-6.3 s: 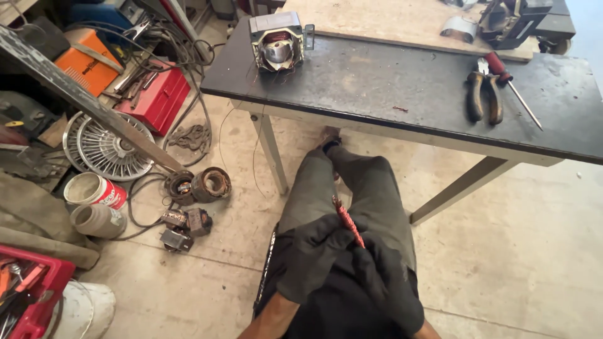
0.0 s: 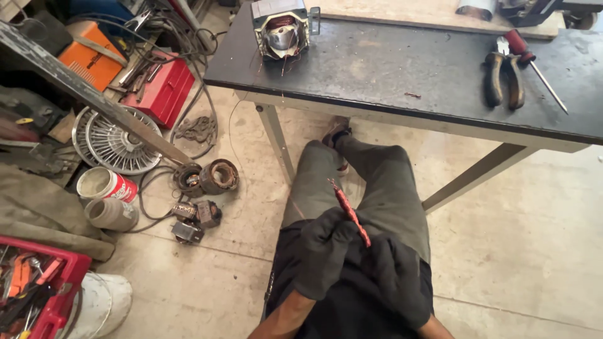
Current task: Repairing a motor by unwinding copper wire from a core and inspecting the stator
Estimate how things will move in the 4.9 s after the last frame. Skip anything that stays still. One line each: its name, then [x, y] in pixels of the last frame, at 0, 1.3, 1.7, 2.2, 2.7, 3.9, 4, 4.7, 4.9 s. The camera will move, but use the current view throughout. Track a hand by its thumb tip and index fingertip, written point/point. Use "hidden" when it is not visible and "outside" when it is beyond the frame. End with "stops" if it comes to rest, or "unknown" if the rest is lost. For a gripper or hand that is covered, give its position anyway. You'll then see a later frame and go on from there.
wound copper wire bundle: [351, 213] [348, 209] [348, 211] [354, 210] [351, 212] [334, 195] [337, 187] [317, 163] [317, 160]
left hand: [352, 221]/[359, 219] [355, 220]/[359, 222] [354, 218]/[361, 216] [357, 221]/[363, 223] [358, 221]/[364, 227] [346, 202]/[354, 200] [343, 196]/[351, 195] [325, 170]/[334, 169] [326, 168]/[332, 163]
right hand: [374, 243]/[367, 261] [371, 264]/[375, 241] [372, 250]/[386, 247] [372, 252]/[383, 246] [378, 232]/[385, 261] [377, 228]/[375, 228] [364, 213]/[368, 241] [334, 197]/[348, 201] [347, 186]/[359, 197]

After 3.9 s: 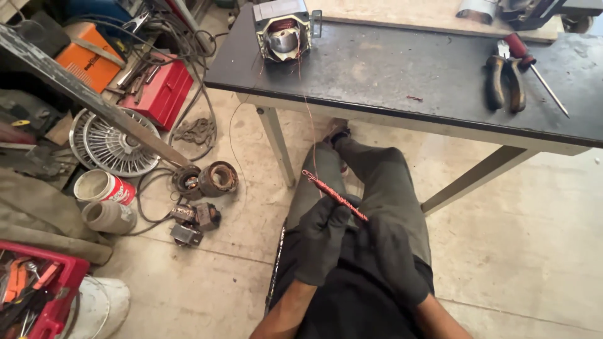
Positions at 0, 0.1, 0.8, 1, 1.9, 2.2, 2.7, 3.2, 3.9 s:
wound copper wire bundle: [335, 197] [338, 188] [318, 165] [318, 162] [318, 141] [313, 128] [316, 116] [321, 107] [317, 104]
left hand: [348, 204]/[356, 202] [344, 198]/[353, 197] [327, 172]/[335, 170] [328, 170]/[334, 165] [328, 140]/[336, 137] [326, 136]/[333, 131] [325, 114]/[333, 118] [326, 103]/[336, 108] [328, 100]/[339, 109]
right hand: [378, 229]/[376, 230] [366, 215]/[369, 243] [336, 199]/[350, 203] [349, 188]/[360, 199] [349, 160]/[358, 177] [341, 141]/[351, 156] [346, 135]/[350, 137] [350, 127]/[356, 140] [347, 116]/[365, 133]

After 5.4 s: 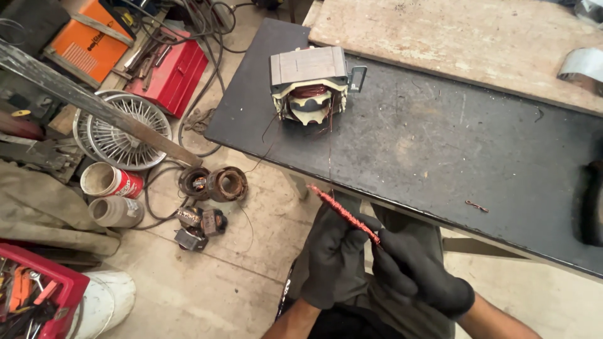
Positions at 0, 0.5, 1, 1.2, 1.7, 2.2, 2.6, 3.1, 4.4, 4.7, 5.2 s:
wound copper wire bundle: [346, 215] [343, 209] [339, 205] [350, 195] [341, 187] [354, 211] [393, 254] [399, 246] [372, 248] [409, 288] [400, 267]
left hand: [362, 227]/[375, 227] [357, 219]/[369, 217] [356, 212]/[369, 214] [362, 212]/[370, 208] [358, 199]/[372, 200] [374, 229]/[378, 210] [372, 266]/[385, 228] [337, 211]/[344, 184] [300, 165]/[305, 160] [312, 145]/[312, 139] [283, 129]/[282, 136]
right hand: [382, 238]/[358, 236] [387, 231]/[390, 263] [382, 232]/[376, 231] [379, 220]/[364, 230] [388, 216]/[388, 228] [387, 217]/[378, 183] [371, 257]/[353, 228] [367, 242]/[360, 236] [348, 256]/[342, 247] [384, 291]/[377, 286] [378, 274]/[373, 273]

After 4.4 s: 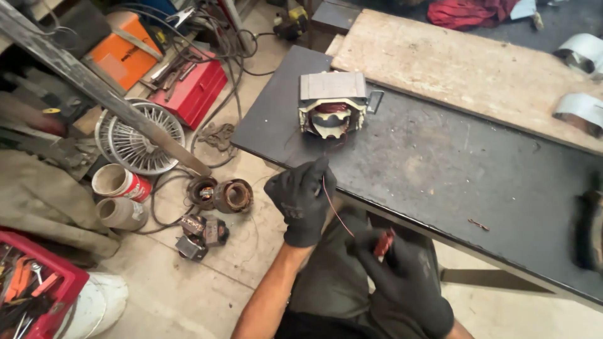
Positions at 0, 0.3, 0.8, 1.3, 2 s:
wound copper wire bundle: [383, 244] [415, 285] [408, 263] [404, 236] [449, 235]
left hand: [322, 165]/[328, 159] [333, 150]/[334, 144] [308, 134]/[307, 140] [303, 138]/[308, 134] [299, 146]/[294, 123]
right hand: [361, 251]/[356, 242] [392, 287]/[386, 281] [387, 270]/[383, 268] [384, 252]/[379, 240] [414, 234]/[414, 224]

